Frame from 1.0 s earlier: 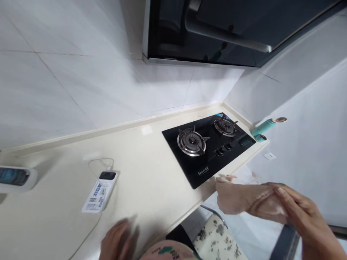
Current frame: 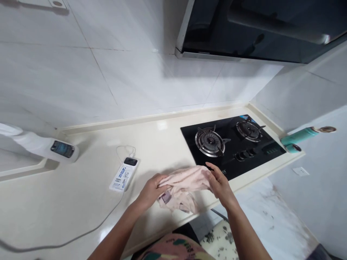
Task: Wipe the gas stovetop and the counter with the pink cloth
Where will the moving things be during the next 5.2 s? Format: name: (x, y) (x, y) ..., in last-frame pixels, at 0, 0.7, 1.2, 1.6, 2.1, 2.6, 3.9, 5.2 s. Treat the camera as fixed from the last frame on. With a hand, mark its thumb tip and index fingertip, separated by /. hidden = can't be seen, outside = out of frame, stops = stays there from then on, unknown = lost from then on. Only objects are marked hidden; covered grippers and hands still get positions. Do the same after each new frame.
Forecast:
pink cloth: (183, 186) (184, 185) (185, 181) (184, 185) (185, 192) (187, 192) (218, 187) (179, 190)
left hand: (168, 186)/(169, 179) (162, 178)/(161, 178) (154, 175)/(161, 170) (158, 198)/(157, 199) (162, 203)/(161, 204) (158, 199)/(159, 197) (131, 158)/(127, 157) (151, 200)/(149, 193)
right hand: (205, 173)/(204, 165) (219, 165)/(218, 167) (224, 171)/(219, 167) (223, 187)/(217, 183) (219, 205)/(215, 195) (227, 202)/(222, 196) (306, 172)/(297, 158) (222, 183)/(218, 189)

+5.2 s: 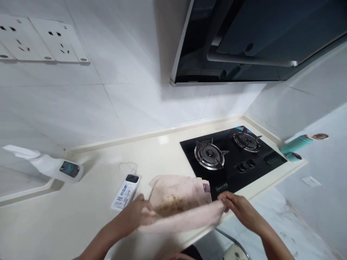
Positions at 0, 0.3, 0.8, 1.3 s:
pink cloth: (180, 205) (177, 197) (175, 196) (189, 187)
left hand: (153, 217)/(151, 210) (149, 190)/(148, 182) (156, 202)/(151, 196) (162, 187)/(160, 178)
right hand: (222, 196)/(220, 203) (220, 188)/(218, 181) (196, 197)/(198, 194) (208, 171)/(209, 173)

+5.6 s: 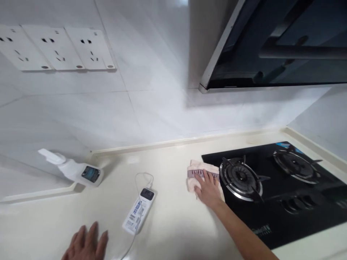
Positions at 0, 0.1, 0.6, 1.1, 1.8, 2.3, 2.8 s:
pink cloth: (203, 176) (197, 169) (173, 180) (203, 208) (165, 228) outside outside
right hand: (196, 186)/(196, 175) (190, 175)/(191, 165) (164, 195)/(164, 182) (200, 225)/(196, 210) (147, 253)/(153, 224) outside outside

